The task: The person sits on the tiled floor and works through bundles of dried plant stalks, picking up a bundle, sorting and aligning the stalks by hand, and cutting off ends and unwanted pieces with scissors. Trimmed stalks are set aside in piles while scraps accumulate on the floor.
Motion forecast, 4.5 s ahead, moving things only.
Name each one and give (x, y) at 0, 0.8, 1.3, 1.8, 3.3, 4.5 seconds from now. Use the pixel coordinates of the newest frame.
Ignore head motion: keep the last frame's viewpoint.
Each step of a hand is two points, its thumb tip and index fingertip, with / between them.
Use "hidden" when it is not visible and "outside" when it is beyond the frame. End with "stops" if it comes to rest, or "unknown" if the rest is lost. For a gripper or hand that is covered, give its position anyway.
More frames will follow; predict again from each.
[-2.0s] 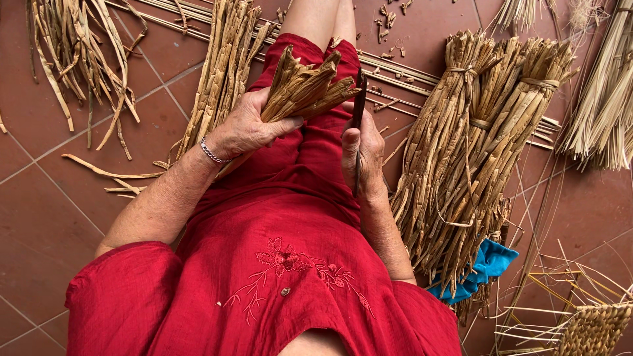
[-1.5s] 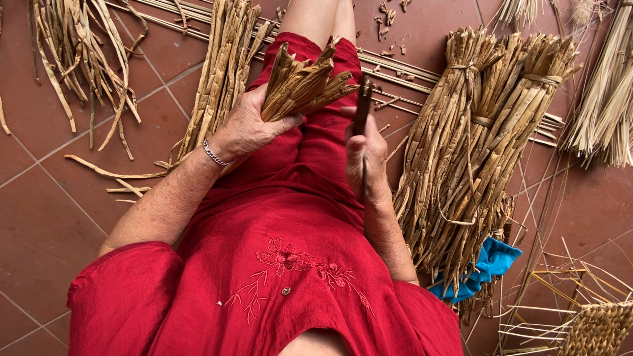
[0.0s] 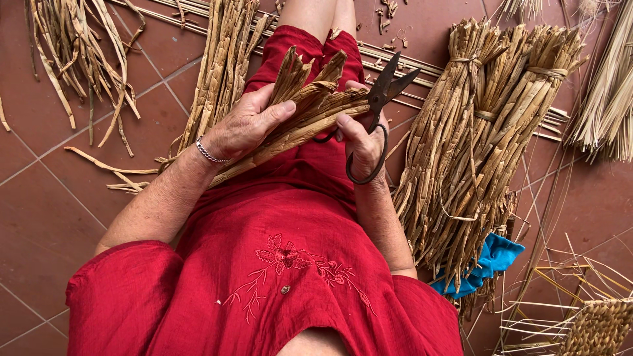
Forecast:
black metal scissors: (376, 102) (366, 106) (373, 98) (373, 102) (334, 119) (334, 122)
bundle of dried stalks: (277, 127) (276, 124) (281, 127) (272, 137) (251, 117) (254, 117)
left hand: (293, 106)/(305, 87) (303, 106)/(307, 92) (298, 112)/(306, 114) (314, 148)/(322, 108) (288, 116)/(289, 98) (293, 116)/(297, 88)
right hand: (344, 117)/(350, 84) (328, 115)/(340, 95) (340, 120)/(350, 81) (338, 114)/(348, 88) (346, 126)/(318, 106) (337, 125)/(319, 129)

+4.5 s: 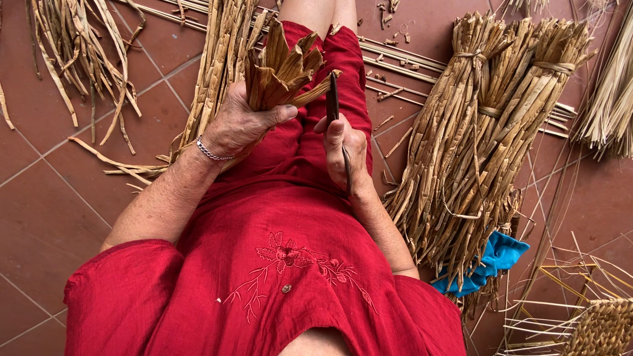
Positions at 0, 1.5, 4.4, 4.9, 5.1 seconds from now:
black metal scissors: (334, 119) (337, 103) (354, 67) stops
bundle of dried stalks: (253, 114) (253, 113) (228, 137) (258, 104) (263, 95)
left hand: (293, 113)/(296, 84) (288, 111)/(292, 85) (282, 102)/(276, 101) (317, 93)/(298, 48) (323, 81)/(308, 42)
right hand: (337, 121)/(319, 126) (355, 104)/(328, 114) unknown

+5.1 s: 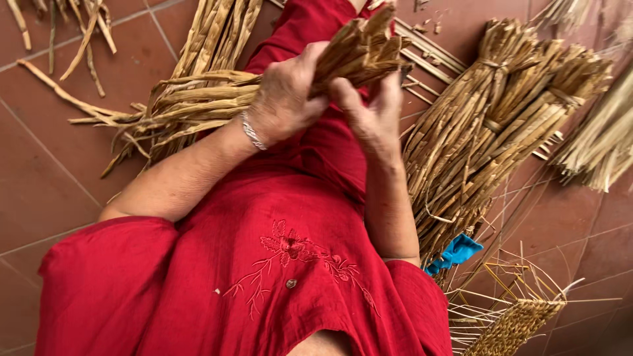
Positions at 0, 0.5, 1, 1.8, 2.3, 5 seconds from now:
bundle of dried stalks: (272, 89) (262, 87) (275, 83) (358, 89) (265, 49) outside
left hand: (336, 84)/(331, 41) (331, 87)/(330, 49) (359, 68)/(379, 29) (329, 71)/(325, 75) (197, 65)/(200, 62) (140, 20)/outside
right hand: (354, 82)/(386, 32) (450, 71)/outside (420, 55)/(391, 35) (579, 132)/(551, 143) outside outside

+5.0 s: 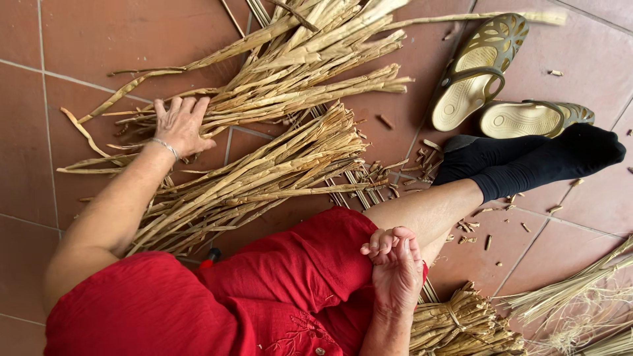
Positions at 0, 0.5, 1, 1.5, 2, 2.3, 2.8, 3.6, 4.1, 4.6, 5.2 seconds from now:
bundle of dried stalks: (292, 35) (292, 35) (299, 38) (281, 45) (279, 62) (264, 49) (225, 89) (291, 321) (279, 314) (267, 298) (270, 320)
right hand: (407, 242)/(397, 232) (405, 244)/(396, 233) (405, 244)/(396, 233) (408, 237)/(401, 223) (413, 238)/(408, 221) (407, 238)/(404, 224) (350, 236)/(361, 215) (329, 352)/(355, 333) (321, 351)/(351, 327) outside/(338, 331) outside/(336, 338)

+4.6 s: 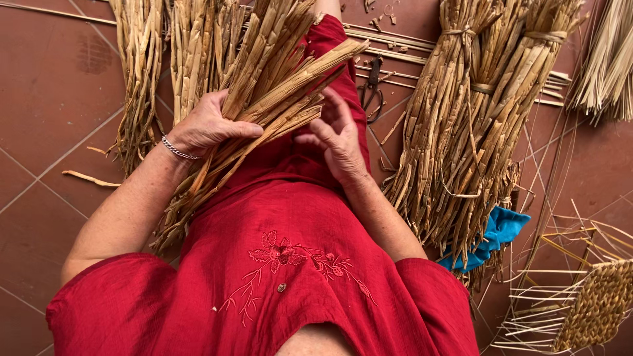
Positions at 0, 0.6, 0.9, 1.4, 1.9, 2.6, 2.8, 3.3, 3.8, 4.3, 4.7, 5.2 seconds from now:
bundle of dried stalks: (237, 119) (243, 120) (242, 117) (244, 117) (232, 116) (227, 114) (231, 118) (237, 121) (239, 124) (242, 127) (240, 135) (243, 136)
left hand: (258, 131)/(259, 103) (259, 132)/(262, 94) (258, 124)/(257, 88) (261, 130)/(237, 75) (252, 120)/(240, 76) (246, 108)/(240, 71) (249, 110)/(238, 68) (247, 115)/(250, 90) (247, 106)/(249, 85) (259, 119)/(262, 98) (249, 101)/(250, 84) (242, 96)/(246, 89)
right hand: (315, 121)/(319, 95) (321, 97)/(305, 87) (318, 94)/(305, 85) (309, 94)/(303, 89) (309, 88)/(301, 79) (284, 86)/(278, 78) (315, 75)/(304, 75) (320, 68)/(310, 68) (282, 89)/(282, 76) (296, 84)/(290, 75) (292, 87)/(286, 77) (300, 75)/(289, 84)

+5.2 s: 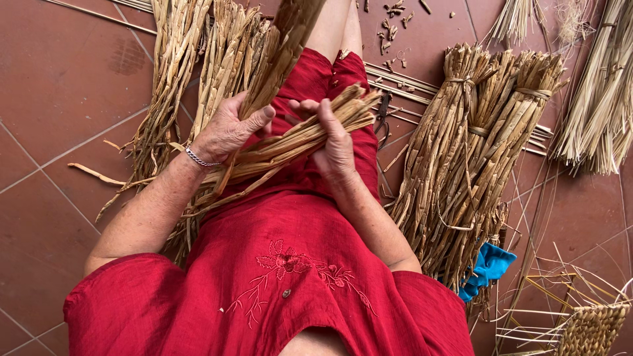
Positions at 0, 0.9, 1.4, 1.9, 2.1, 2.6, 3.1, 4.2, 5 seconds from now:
bundle of dried stalks: (267, 150) (271, 152) (273, 153) (272, 158) (272, 158) (268, 157) (256, 158) (273, 161) (251, 165)
left hand: (272, 115)/(274, 110) (258, 127)/(244, 162) (285, 134)/(284, 118) (275, 112)/(274, 102) (274, 113)/(273, 101) (262, 136)/(261, 108) (248, 99)/(247, 72) (289, 181)/(283, 164) (233, 134)/(221, 118)
right hand: (328, 103)/(316, 109) (335, 105)/(329, 93) (325, 107)/(319, 93) (330, 108)/(321, 95) (338, 107)/(323, 100) (336, 105)/(325, 100) (326, 96)/(318, 85) (311, 121)/(288, 86) (304, 79)/(299, 103)

